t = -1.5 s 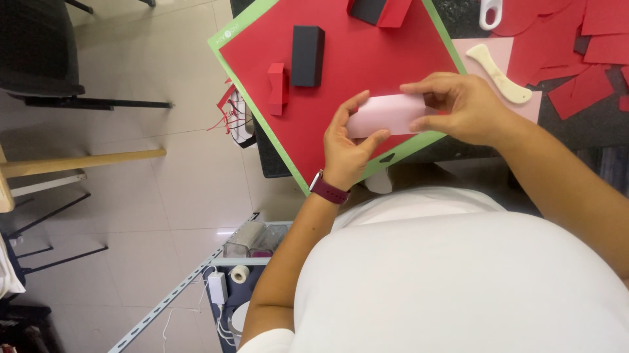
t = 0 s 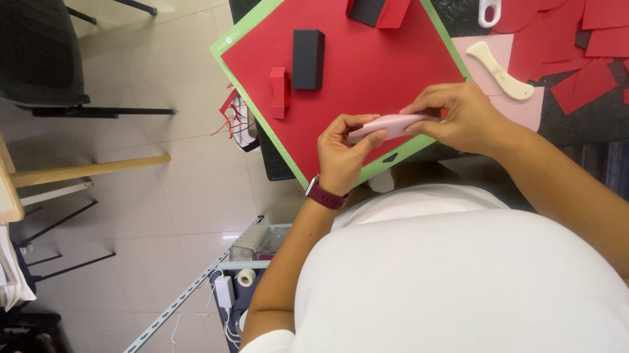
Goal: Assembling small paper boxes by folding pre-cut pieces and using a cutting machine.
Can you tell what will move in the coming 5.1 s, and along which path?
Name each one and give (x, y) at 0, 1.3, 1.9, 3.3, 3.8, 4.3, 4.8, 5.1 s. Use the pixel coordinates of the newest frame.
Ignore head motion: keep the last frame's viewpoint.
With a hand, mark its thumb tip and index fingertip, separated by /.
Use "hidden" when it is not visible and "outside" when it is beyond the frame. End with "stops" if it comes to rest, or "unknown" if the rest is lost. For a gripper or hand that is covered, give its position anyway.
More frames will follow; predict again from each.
small pink paper box piece: (391, 126) (383, 96) (386, 97) (386, 96) (389, 94) (389, 96) (396, 104) (392, 109)
cream bone folder: (498, 73) (498, 73) (484, 60) (394, 80) (397, 71) (409, 104) (423, 138) (495, 68)
left hand: (389, 135)/(372, 120) (391, 106)/(394, 91) (394, 109)/(390, 93) (393, 115)/(386, 94) (398, 113)/(385, 90) (388, 114)/(387, 101) (394, 124)/(392, 105) (398, 161)/(388, 111)
right hand: (405, 132)/(404, 114) (398, 101)/(391, 87) (453, 82)/(450, 68) (397, 93)/(395, 70) (410, 77)/(399, 67) (418, 115)/(409, 105) (432, 155)/(429, 148) (484, 85)/(478, 68)

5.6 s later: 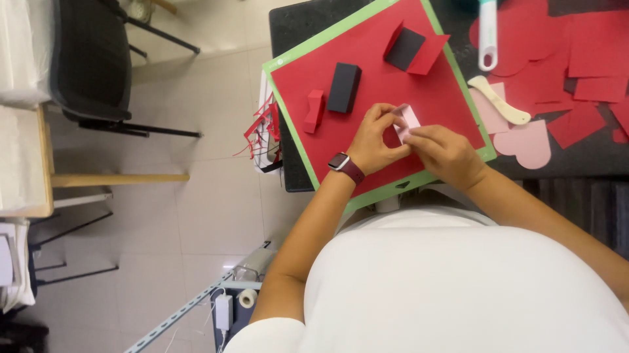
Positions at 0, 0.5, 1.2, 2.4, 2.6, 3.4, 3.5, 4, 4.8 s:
small pink paper box piece: (406, 123) (372, 117) (360, 102) (366, 102) (404, 82) hidden hidden hidden hidden
black paper box: (344, 88) (344, 88) (345, 85) (355, 74) (398, 52) hidden hidden hidden hidden
red and black box cover: (414, 50) (414, 50) (414, 50) (414, 50) (445, 37) hidden hidden hidden hidden
green cutting mat with red sheet: (375, 103) (375, 103) (375, 103) (378, 110) (375, 105) (321, 146) (323, 165) outside outside
left hand: (412, 146)/(403, 125) (362, 131)/(358, 115) (343, 65)/(339, 47) (333, 197)/(318, 190) (336, 192)/(333, 184) (325, 266)/(323, 254) (334, 285)/(327, 271) outside outside
right hand: (415, 141)/(404, 136) (377, 95)/(375, 98) (385, 98)/(385, 74) (306, 121)/(303, 102) (344, 93)/(348, 80) (327, 65)/(312, 22) (244, 135)/(213, 80) outside outside

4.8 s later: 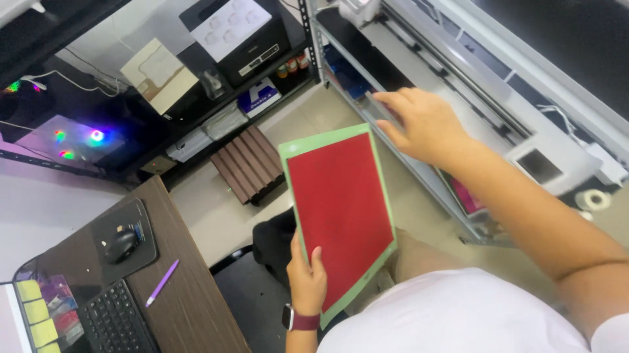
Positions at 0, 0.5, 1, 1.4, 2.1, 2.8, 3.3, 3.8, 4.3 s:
green cutting mat with red sheet: (340, 216) (285, 125) (286, 67) (273, 59) (285, 57) (299, 66) (307, 68) (299, 66) (324, 100)
left hand: (315, 246)/(301, 224) (268, 125)/(248, 107) (257, 52)/(262, 39) (244, 41)/(250, 25) (255, 42)/(264, 26) (270, 46)/(281, 35) (281, 46)/(291, 36) (275, 45)/(286, 35) (307, 75)/(320, 68)
right hand: (381, 120)/(379, 94) outside outside outside outside outside outside outside outside/(388, 9)

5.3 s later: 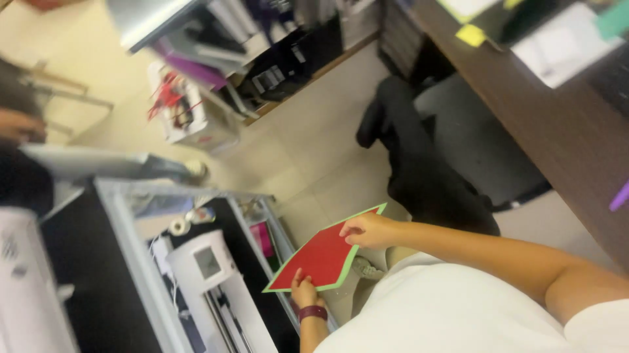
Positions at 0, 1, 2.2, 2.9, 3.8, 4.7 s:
green cutting mat with red sheet: (322, 255) (304, 162) outside (134, 29) outside outside
left hand: (310, 277)/(299, 266) (294, 179)/(290, 164) (50, 14)/(32, 6) (79, 37)/(55, 31) outside outside
right hand: (347, 238)/(341, 236) (375, 163)/(370, 163) outside outside outside outside

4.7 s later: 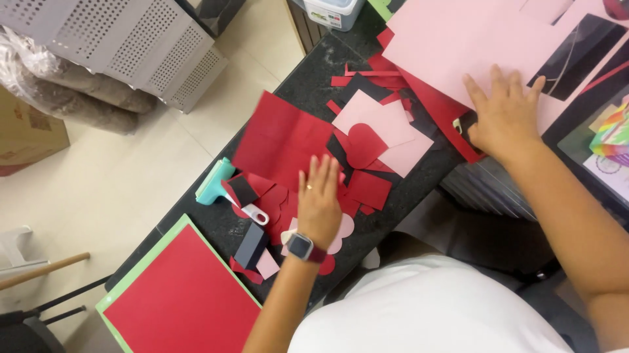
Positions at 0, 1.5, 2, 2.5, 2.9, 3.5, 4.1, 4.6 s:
green cutting mat with red sheet: (185, 299) (211, 285) (212, 282) (207, 314) (211, 325) (201, 341) (199, 339) (214, 349)
green cutting mat with black designs: hidden hidden hidden hidden (206, 254) (204, 286) (196, 283) (196, 283)
large red box template: (285, 145) (341, 174) stops
left hand: (325, 188)/(335, 162) outside outside outside outside outside outside outside

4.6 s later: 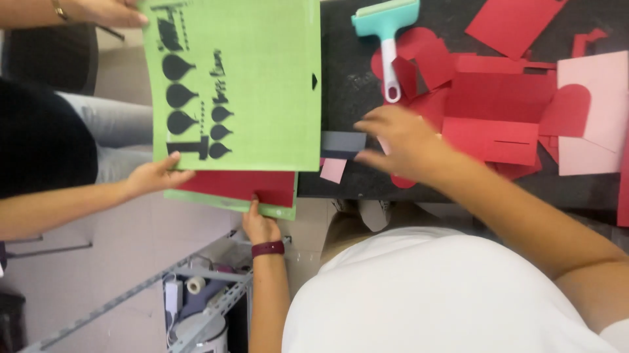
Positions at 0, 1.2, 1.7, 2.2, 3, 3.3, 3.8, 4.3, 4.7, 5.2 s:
small pink paper box piece: (333, 170) (333, 170) (333, 170) (333, 170) (333, 170) (362, 155) (400, 135) (373, 131) (370, 140) (370, 140)
black paper box: (343, 145) (428, 138) (406, 138) (406, 138) (406, 138) (407, 140) (396, 156) (370, 145) stops
red and black box cover: (421, 69) (421, 69) (437, 64) (334, 138) stops
green cutting mat with red sheet: (234, 157) (238, 123) (238, 133) stops
large red box template: (496, 113) (496, 113) (496, 113) (496, 113) (499, 119) (494, 123) (520, 113) (587, 122) (618, 123) (559, 89)
left hand: (255, 194)/(250, 191) (235, 194)/(230, 189) (240, 215)/(243, 217) (296, 196)/(295, 195) (346, 166)/(338, 154) (411, 177)/(426, 136) (395, 173)/(416, 158) (383, 178)/(395, 145) (445, 184)/(467, 141) (435, 181)/(436, 148)
right hand: (359, 155)/(360, 126) (369, 156)/(367, 136) (436, 69)/(458, 33) (354, 159)/(333, 160) (509, 178)/(495, 161) (500, 190)/(506, 140) (530, 179)/(501, 146) (595, 160)/(570, 129) (595, 173)/(577, 143) (534, 148)/(518, 124)

